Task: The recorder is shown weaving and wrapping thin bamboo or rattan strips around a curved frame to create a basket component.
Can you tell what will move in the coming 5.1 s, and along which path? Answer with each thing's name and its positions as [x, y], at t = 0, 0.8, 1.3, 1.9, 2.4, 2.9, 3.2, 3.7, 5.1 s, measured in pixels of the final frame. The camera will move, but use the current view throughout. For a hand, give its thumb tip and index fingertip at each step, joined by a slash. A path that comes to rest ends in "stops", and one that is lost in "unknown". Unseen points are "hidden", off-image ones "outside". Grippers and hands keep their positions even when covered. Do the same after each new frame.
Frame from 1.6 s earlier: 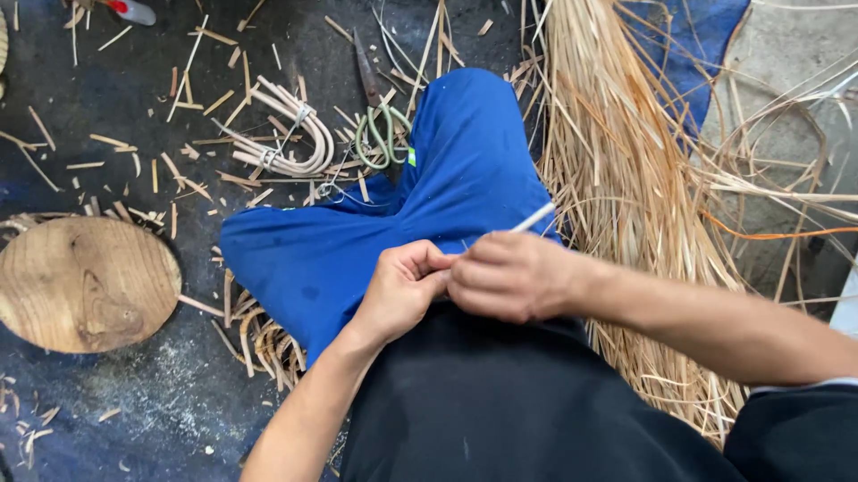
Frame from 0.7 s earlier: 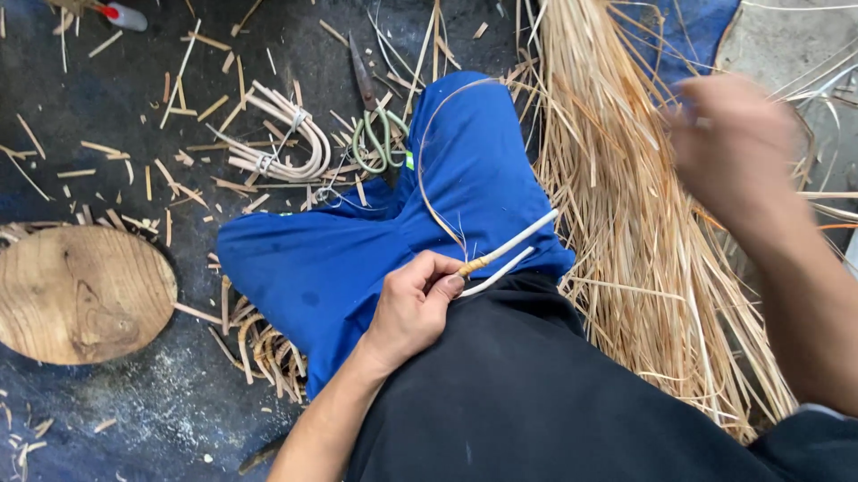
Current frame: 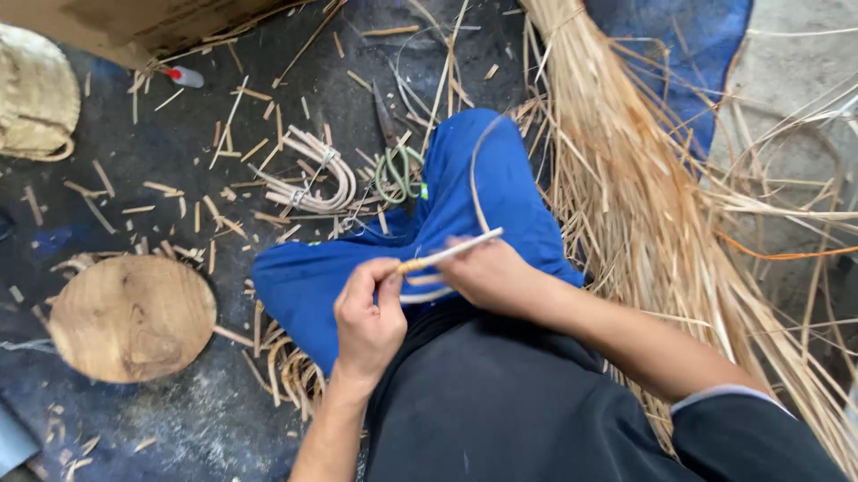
U-shaped rattan handle frame: [418, 264] [511, 257] [478, 308] [459, 275] [453, 294] [453, 267] [459, 258] [459, 245] [450, 241]
thin flat rattan wrapping strip: [475, 167] [574, 404] [595, 260] [526, 196] [527, 405] [396, 260] [428, 248] [456, 167] [423, 273]
left hand: [396, 273]/[394, 268] [448, 313]/[448, 311] [453, 319]/[457, 303] [440, 286]/[445, 279] [463, 304]/[466, 296] [440, 273]/[447, 262] [437, 264]/[445, 259] [438, 261]/[445, 253] [430, 254]/[433, 248]
right hand: [446, 277]/[437, 259] [468, 343]/[450, 327] [445, 290]/[460, 294] [511, 276]/[507, 260] [459, 284]/[457, 273] [458, 258]/[472, 247] [491, 334]/[482, 323] [461, 296]/[438, 289] [465, 300]/[469, 269]

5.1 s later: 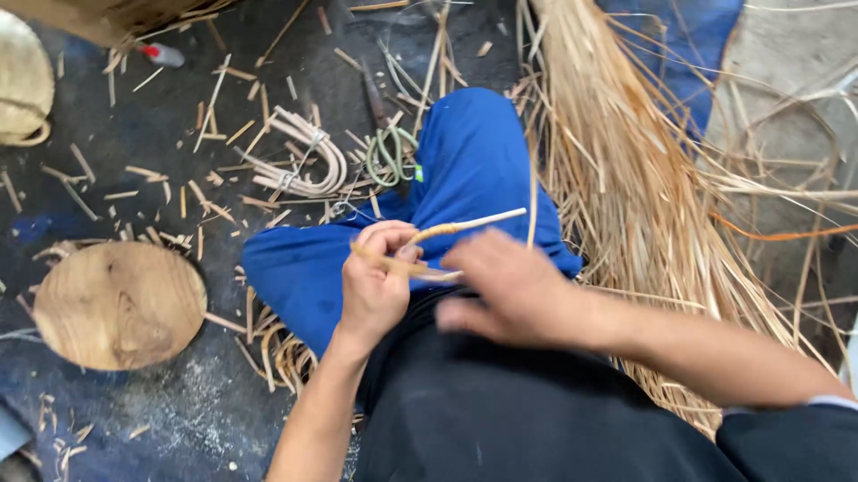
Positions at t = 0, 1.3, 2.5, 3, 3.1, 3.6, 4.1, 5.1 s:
U-shaped rattan handle frame: [429, 233] [454, 243] [448, 273] [471, 274] [476, 277] [444, 235] [454, 232] [469, 264]
thin flat rattan wrapping strip: [402, 266] [491, 244] [408, 166] [428, 144] [421, 145] [480, 170] [529, 357] [338, 122]
left hand: [410, 247]/[413, 241] [437, 254]/[443, 246] [447, 267]/[452, 264] [449, 283]/[447, 272] [449, 284]/[447, 268] [419, 252]/[426, 243] [432, 251]/[440, 243] [451, 275]/[451, 271]
right hand: [446, 292]/[449, 260] [469, 344]/[459, 333] [453, 282]/[446, 278] [441, 244]/[450, 255] [442, 248]/[454, 263] [468, 293]/[467, 272] [535, 339]/[523, 328] [436, 237]/[456, 247]

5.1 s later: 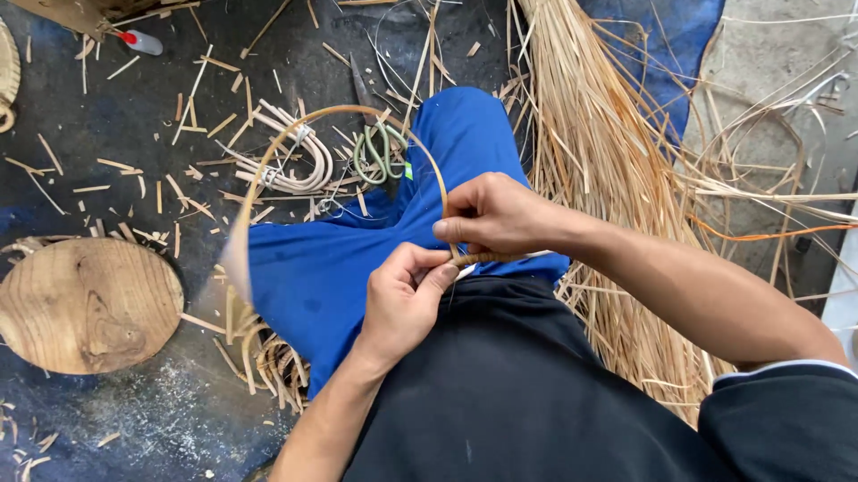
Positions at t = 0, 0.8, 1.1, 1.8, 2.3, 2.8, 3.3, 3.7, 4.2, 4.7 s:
U-shaped rattan handle frame: [469, 260] [461, 223] [466, 235] [477, 254] [463, 246] [451, 222] [457, 261] [485, 264] [466, 230] [474, 231]
thin flat rattan wrapping strip: [342, 108] [469, 275] [522, 361] [431, 135] [440, 174] [478, 321] [516, 380] [439, 160] [405, 206] [527, 373]
left hand: [451, 270]/[451, 266] [439, 240]/[443, 231] [447, 248]/[449, 241] [457, 261]/[458, 248] [450, 250]/[454, 239] [429, 239]/[431, 233] [463, 257]/[462, 257] [467, 269]/[466, 258] [443, 240]/[446, 233] [453, 248]/[452, 243]
right hand: [438, 231]/[457, 241] [475, 291]/[469, 262] [498, 275]/[468, 253] [443, 230]/[472, 244] [456, 228]/[472, 231] [486, 307]/[471, 281] [473, 277]/[466, 261] [456, 237]/[478, 251] [464, 282]/[468, 243] [507, 282]/[474, 259]

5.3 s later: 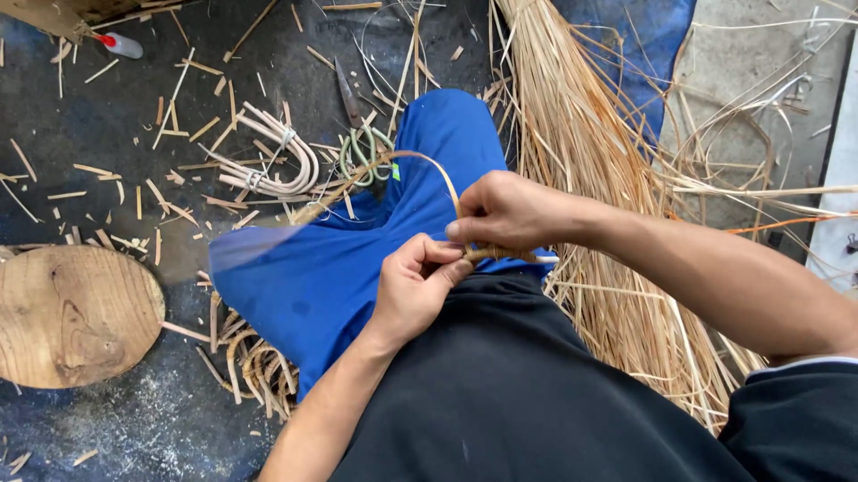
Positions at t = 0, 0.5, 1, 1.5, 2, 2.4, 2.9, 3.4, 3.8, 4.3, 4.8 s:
U-shaped rattan handle frame: [483, 253] [467, 229] [478, 226] [464, 261] [498, 258] [478, 235] [480, 209] [487, 219] [490, 241] [518, 249] [432, 252]
thin flat rattan wrapping strip: [391, 155] [425, 201] [513, 329] [401, 326] [441, 192] [458, 267] [511, 316] [515, 347] [395, 214] [452, 156] [377, 186]
left hand: [469, 267]/[460, 267] [447, 237]/[452, 230] [456, 244]/[460, 235] [473, 260]/[477, 254] [474, 266]/[476, 250] [452, 251]/[456, 245] [453, 233]/[454, 227] [469, 232]/[470, 227] [484, 252]/[482, 251] [494, 257]/[497, 239] [410, 264]/[414, 245]
right hand: [453, 236]/[477, 243] [480, 241]/[487, 234] [507, 307]/[483, 276] [477, 258]/[471, 247] [464, 229]/[483, 248] [483, 279]/[486, 266] [502, 295]/[496, 290] [495, 271]/[476, 250] [474, 220]/[482, 219] [486, 230]/[499, 247] [393, 235]/[412, 252]

